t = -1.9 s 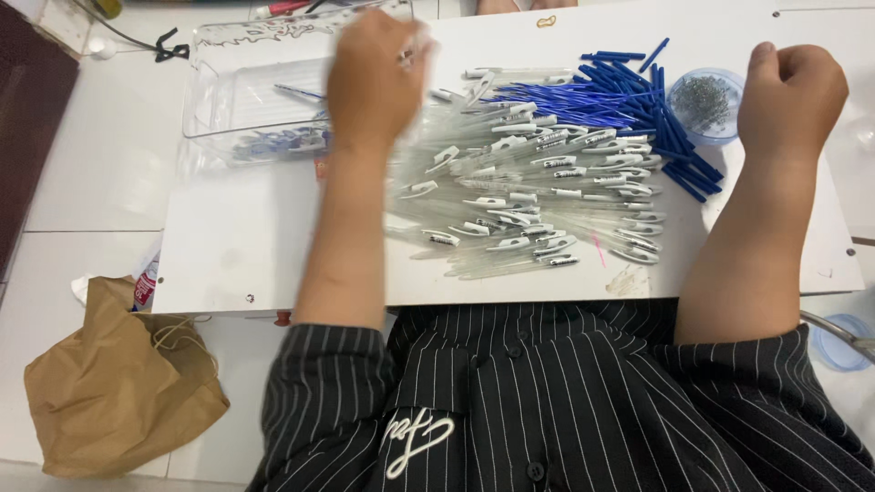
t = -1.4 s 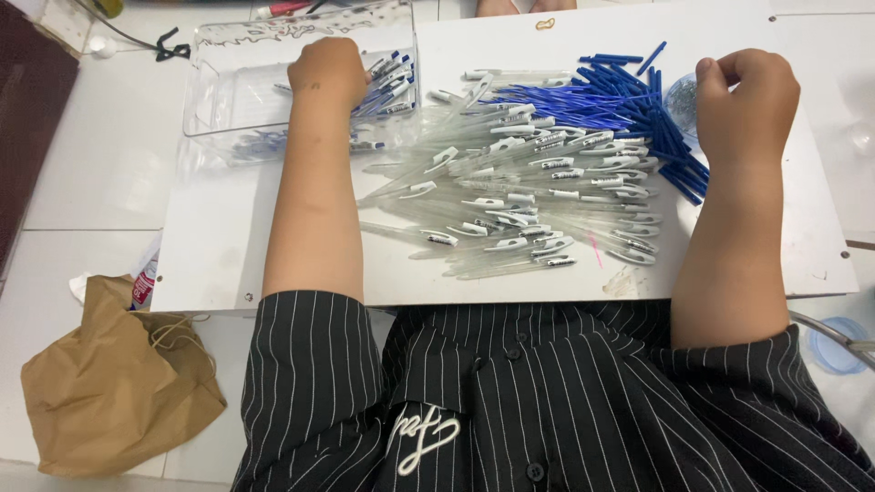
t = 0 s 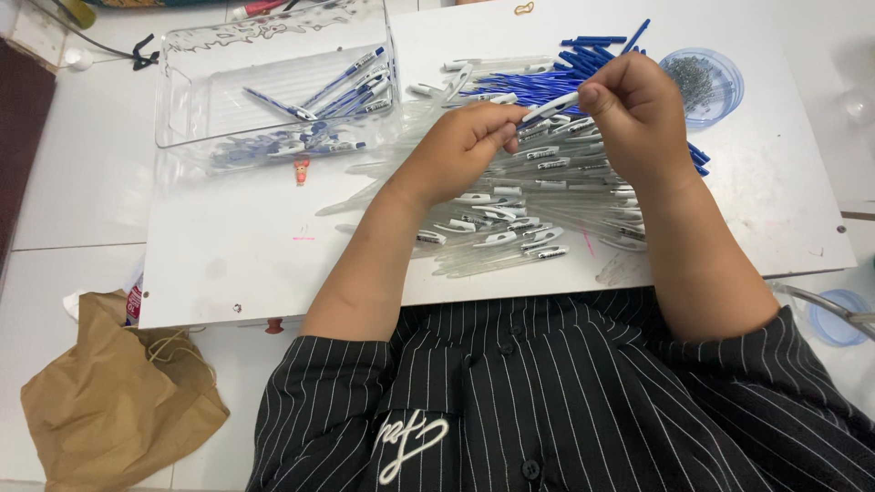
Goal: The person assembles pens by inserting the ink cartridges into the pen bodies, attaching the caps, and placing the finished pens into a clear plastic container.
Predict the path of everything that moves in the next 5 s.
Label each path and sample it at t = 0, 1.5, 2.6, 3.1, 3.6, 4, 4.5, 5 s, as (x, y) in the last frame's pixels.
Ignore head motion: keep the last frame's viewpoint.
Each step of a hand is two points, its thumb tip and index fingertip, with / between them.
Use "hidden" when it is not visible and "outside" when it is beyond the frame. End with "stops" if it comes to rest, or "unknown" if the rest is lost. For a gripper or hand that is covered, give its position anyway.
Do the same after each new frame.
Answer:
clear pen with white clip: (536, 115) (532, 112) (521, 108) (572, 105) (596, 102) (521, 90) (491, 96) (493, 76)
left hand: (509, 128)/(536, 119) (505, 125)/(529, 106) (499, 118)/(518, 106) (548, 112)/(567, 100) (530, 85)/(540, 104) (509, 95)/(510, 88) (477, 100)/(482, 98) (499, 105)/(501, 89)
right hand: (584, 85)/(588, 96) (633, 57)/(634, 95) (646, 62)/(680, 100) (639, 41)/(584, 91) (625, 50)/(598, 99) (631, 58)/(638, 93) (623, 56)/(633, 94) (606, 67)/(614, 101)

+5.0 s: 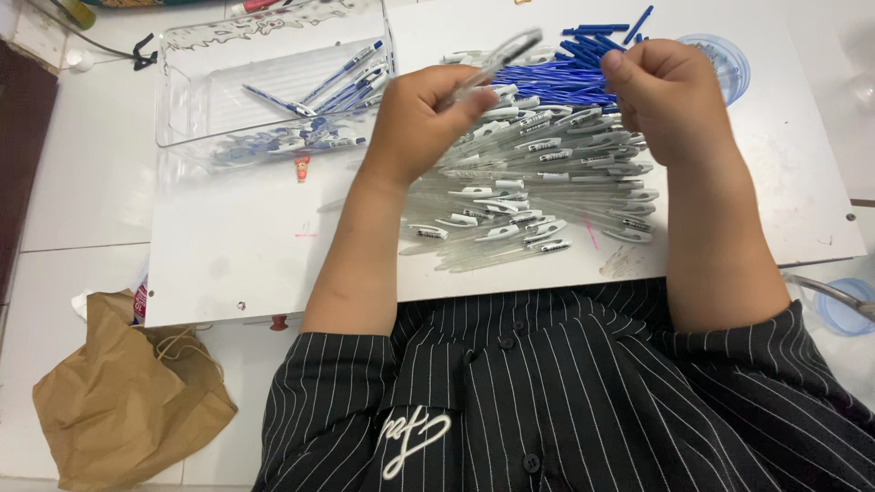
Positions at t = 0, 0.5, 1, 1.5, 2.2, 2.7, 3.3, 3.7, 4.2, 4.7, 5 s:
clear pen with white clip: (489, 68) (483, 56) (536, 87) hidden hidden hidden hidden hidden hidden hidden hidden
clear pen with white clip: hidden hidden hidden hidden hidden (349, 68) (536, 80) (536, 99) stops
dark blue pen plunger tube: hidden hidden hidden hidden hidden hidden (585, 65) (588, 82) (593, 84) (598, 86) (601, 83)
left hand: (495, 98)/(497, 81) (488, 82)/(486, 97) (532, 109)/(510, 136) (521, 147)/(520, 128) (347, 55)/(342, 48) (330, 80)/(332, 73) (497, 102)/(511, 105) (502, 118)/(517, 114) (506, 124)/(525, 108) (510, 119)/(520, 115) (507, 118)/(517, 106)
right hand: (605, 56)/(614, 91) (612, 55)/(631, 85) (535, 119)/(537, 106) (723, 51)/(710, 60) (702, 44)/(704, 58) (686, 35)/(681, 40) (599, 74)/(585, 70) (595, 86)/(589, 92) (595, 89)/(588, 104) (617, 66)/(627, 121) (625, 58)/(618, 108)

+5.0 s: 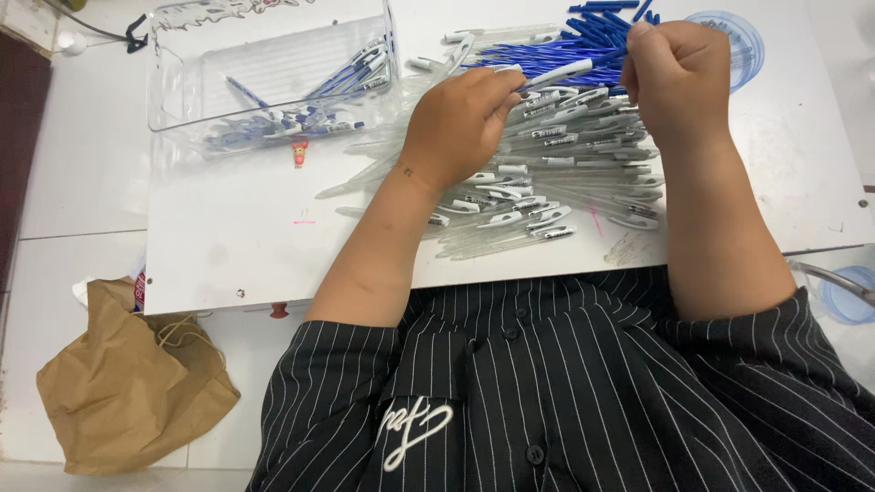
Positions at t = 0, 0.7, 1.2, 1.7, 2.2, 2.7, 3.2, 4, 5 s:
clear pen with white clip: (541, 79) (541, 83) (520, 62) (515, 61) (515, 67) (523, 78) (544, 83) (561, 86) (489, 42)
dark blue pen plunger tube: (610, 61) (606, 65) (659, 28) (663, 22) (681, 37) hidden hidden hidden hidden
left hand: (511, 98)/(522, 86) (511, 101)/(524, 86) (492, 84)/(502, 77) (489, 82)/(498, 65) (490, 84)/(498, 73) (496, 96)/(505, 86) (518, 100)/(528, 79) (516, 71)/(544, 75) (475, 51)/(480, 42)
right hand: (636, 34)/(627, 88) (631, 27)/(660, 79) outside/(717, 57) outside/(719, 51) outside/(746, 47) (666, 23)/(682, 56) (645, 12)/(634, 57) (586, 49)/(572, 92) outside/(700, 64)

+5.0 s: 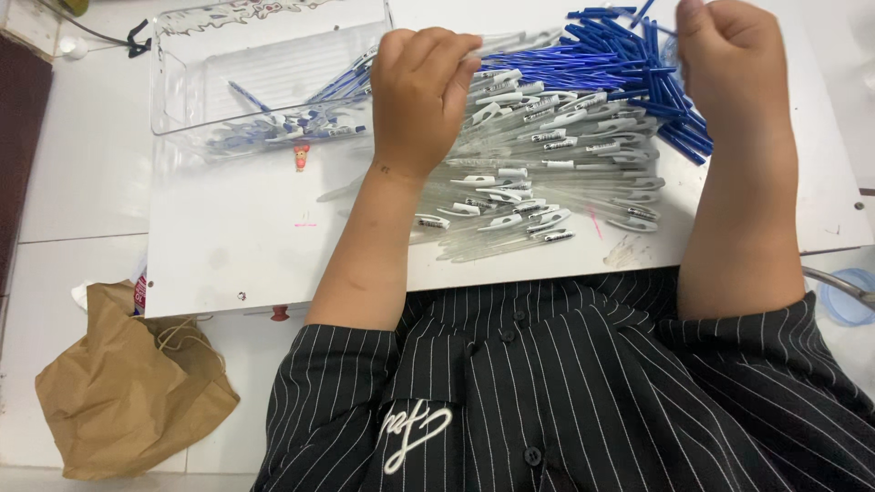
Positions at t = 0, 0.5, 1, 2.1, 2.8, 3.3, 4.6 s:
clear pen with white clip: (487, 46) (506, 29) (521, 91) hidden hidden hidden hidden
left hand: (473, 56)/(478, 47) (479, 58)/(493, 64) (495, 98)/(499, 100) (495, 80)/(500, 76) (526, 96)/(532, 88) (533, 92)/(521, 83) (336, 64)/(334, 76)
right hand: outside/(696, 67) (607, 50)/(627, 70) (622, 38)/(636, 58) (592, 56)/(614, 75) (535, 98)/(537, 86) (565, 76)/(568, 83) (703, 22)/(703, 35)

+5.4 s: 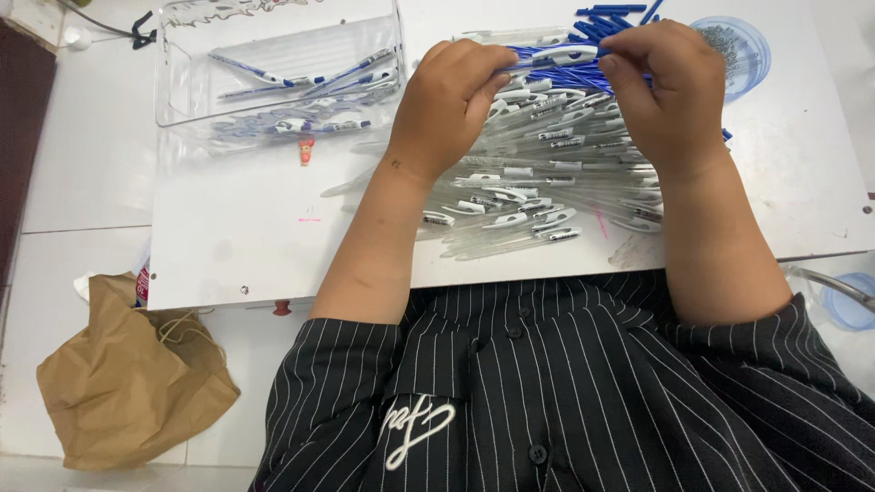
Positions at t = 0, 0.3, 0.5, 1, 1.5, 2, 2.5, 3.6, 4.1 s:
clear pen with white clip: (544, 59) (546, 68) (549, 71) (500, 48) (491, 44) (490, 46) (493, 49) (500, 52) (502, 51)
dark blue pen plunger tube: (603, 52) (601, 61) (620, 51) (666, 29) (736, 16) (681, 28) hidden hidden hidden
left hand: (506, 75)/(515, 63) (510, 82)/(517, 70) (510, 86)/(521, 74) (475, 61)/(481, 52) (468, 59)/(474, 52) (467, 61)/(471, 54) (470, 63)/(473, 55) (472, 67)/(476, 64) (474, 67)/(478, 61)
right hand: (608, 56)/(608, 47) (605, 62)/(604, 62) (608, 67)/(608, 77) (716, 5)/(694, 60) outside/(775, 50) (725, 24)/(749, 63) (706, 77)/(725, 84) (698, 62)/(691, 90) (683, 57)/(644, 46)

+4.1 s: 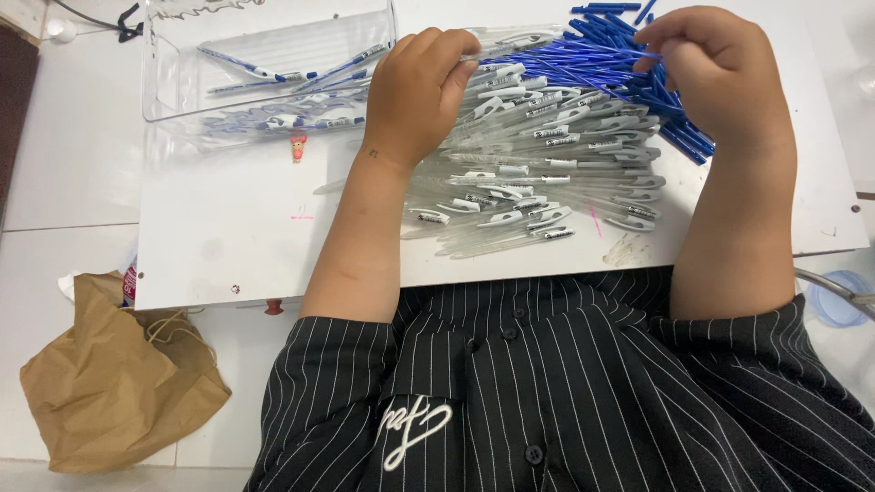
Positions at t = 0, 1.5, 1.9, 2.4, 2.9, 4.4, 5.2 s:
clear pen with white clip: (498, 48) (549, 57) hidden hidden hidden hidden hidden
left hand: (470, 63)/(473, 57) (497, 46)/(516, 39) (491, 98)/(492, 87) (377, 17)/(356, 41) (389, 24)/(351, 102) (495, 89)/(506, 78) (528, 74)/(505, 84)
right hand: (678, 56)/(639, 45) (615, 28)/(603, 78) (729, 4)/(734, 36) outside/(730, 47) outside/(708, 64) (580, 71)/(576, 77) (599, 59)/(609, 102)

